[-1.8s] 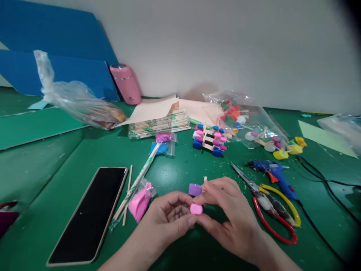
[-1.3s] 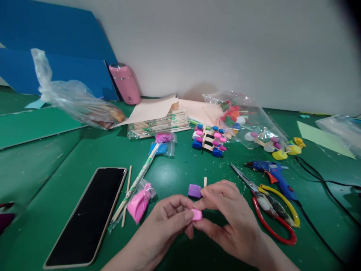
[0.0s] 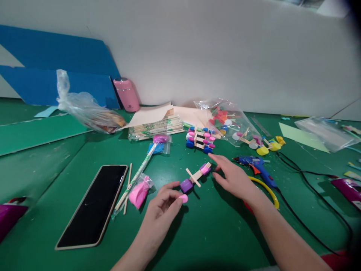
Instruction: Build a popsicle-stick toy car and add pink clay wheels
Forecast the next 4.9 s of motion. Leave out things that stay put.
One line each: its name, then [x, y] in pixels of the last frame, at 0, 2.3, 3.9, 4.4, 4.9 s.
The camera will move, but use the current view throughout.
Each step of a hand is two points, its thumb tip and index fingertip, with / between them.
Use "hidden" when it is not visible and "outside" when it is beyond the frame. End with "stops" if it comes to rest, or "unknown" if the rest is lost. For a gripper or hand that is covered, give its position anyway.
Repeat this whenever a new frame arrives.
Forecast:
small pink clay piece: [184, 199] [186, 211] stops
blue hot glue gun: [257, 166] hidden [223, 218] stops
left hand: [185, 197]/[187, 201] [184, 211]/[189, 213] stops

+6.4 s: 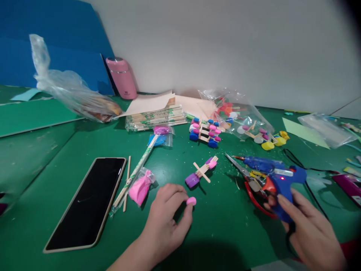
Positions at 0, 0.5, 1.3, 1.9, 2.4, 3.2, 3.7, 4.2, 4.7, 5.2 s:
small pink clay piece: [191, 201] [191, 197] [195, 193] [198, 195] [189, 175] [203, 195] [213, 201] [218, 201] [212, 190] [211, 187]
popsicle-stick toy car with purple wheels: [201, 172] [201, 172] [201, 172] [201, 172] [204, 171] [207, 174] [209, 174] [209, 174] [209, 173] [208, 171]
blue hot glue gun: [276, 177] [270, 155] [267, 157] stops
left hand: [190, 203]/[194, 204] [191, 198]/[193, 202] [195, 190]/[195, 200] [200, 190]/[198, 196] [191, 175]/[190, 180] [205, 192]/[206, 197] [216, 201]/[216, 203] [218, 206]/[216, 204] [207, 206]/[209, 191] [207, 208]/[210, 191]
right hand: [277, 198]/[275, 192] [276, 161]/[273, 162] [210, 200]/[204, 184] [203, 198]/[192, 185] [215, 195]/[213, 188] [216, 184]/[212, 173] [215, 220]/[217, 201] [219, 209]/[218, 199] [214, 196]/[211, 187] [213, 193]/[209, 182]

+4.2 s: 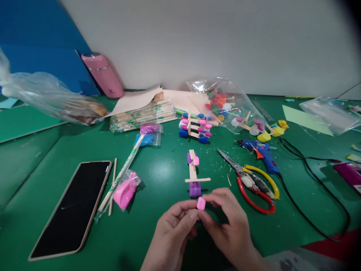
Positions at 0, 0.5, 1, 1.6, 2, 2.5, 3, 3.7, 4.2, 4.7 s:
small pink clay piece: [201, 203] [198, 191] [197, 187] [195, 187] [177, 183] [170, 190] stops
popsicle-stick toy car with purple wheels: [193, 175] [193, 174] [193, 171] [193, 172] [185, 171] [186, 183] [184, 184] stops
left hand: [199, 210]/[200, 206] [192, 208]/[194, 193] [192, 210]/[195, 192] [193, 203]/[194, 187] [180, 190]/[180, 183] [170, 197]/[174, 183] [168, 193]/[173, 189] [171, 192]/[176, 190] [170, 196]/[174, 184] [166, 193]/[171, 191]
right hand: [203, 211]/[202, 201] [200, 197]/[196, 187] [199, 194]/[196, 182] [205, 202]/[199, 191] [193, 202]/[183, 192] [199, 188]/[195, 160] [197, 186]/[191, 173] stops

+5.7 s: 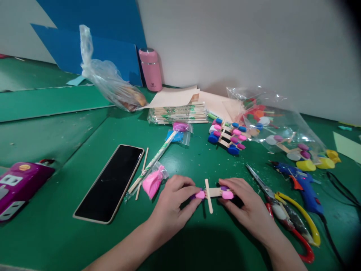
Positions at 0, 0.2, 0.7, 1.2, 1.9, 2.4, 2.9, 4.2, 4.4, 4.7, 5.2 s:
left hand: [198, 197]/[204, 192] [198, 197]/[203, 191] [200, 196]/[205, 193] [200, 196]/[204, 191] [198, 197]/[203, 193] [191, 205]/[201, 196] [191, 205]/[200, 194] [194, 209]/[193, 187] [197, 203]/[200, 189] [198, 198]/[205, 192] [199, 196]/[206, 192]
right hand: [223, 197]/[217, 182] [224, 197]/[217, 183] [224, 197]/[217, 183] [224, 198]/[218, 183] [224, 198]/[218, 183] [224, 197]/[218, 182] [224, 198]/[218, 183] [233, 201]/[228, 178] [232, 200]/[226, 181] [232, 199]/[225, 183] [231, 199]/[224, 184]

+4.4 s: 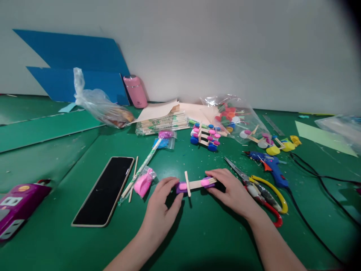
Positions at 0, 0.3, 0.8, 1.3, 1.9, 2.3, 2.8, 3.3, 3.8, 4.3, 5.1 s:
left hand: [180, 194]/[181, 182] [180, 189]/[186, 184] [181, 188]/[187, 184] [181, 192]/[187, 183] [183, 189]/[189, 185] [178, 199]/[187, 187] [178, 199]/[187, 188] [176, 199]/[183, 183] [176, 199]/[184, 186] [179, 195]/[181, 177] [185, 187]/[190, 183]

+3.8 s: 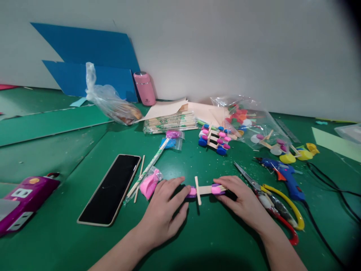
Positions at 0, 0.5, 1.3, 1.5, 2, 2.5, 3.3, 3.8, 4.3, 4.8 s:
small pink clay piece: [192, 191] [192, 190] [195, 190] [196, 189] [193, 189] [194, 174] [206, 158] [195, 165] [190, 169] [189, 167]
popsicle-stick toy car with purple wheels: [205, 190] [205, 190] [206, 189] [207, 189] [206, 189] [209, 180] [220, 168] [208, 174] [200, 181] [199, 181]
left hand: [183, 204]/[193, 191] [186, 200]/[190, 181] [194, 192]/[199, 188] [194, 193]/[198, 188] [187, 203]/[191, 183] [208, 193]/[206, 189] unknown

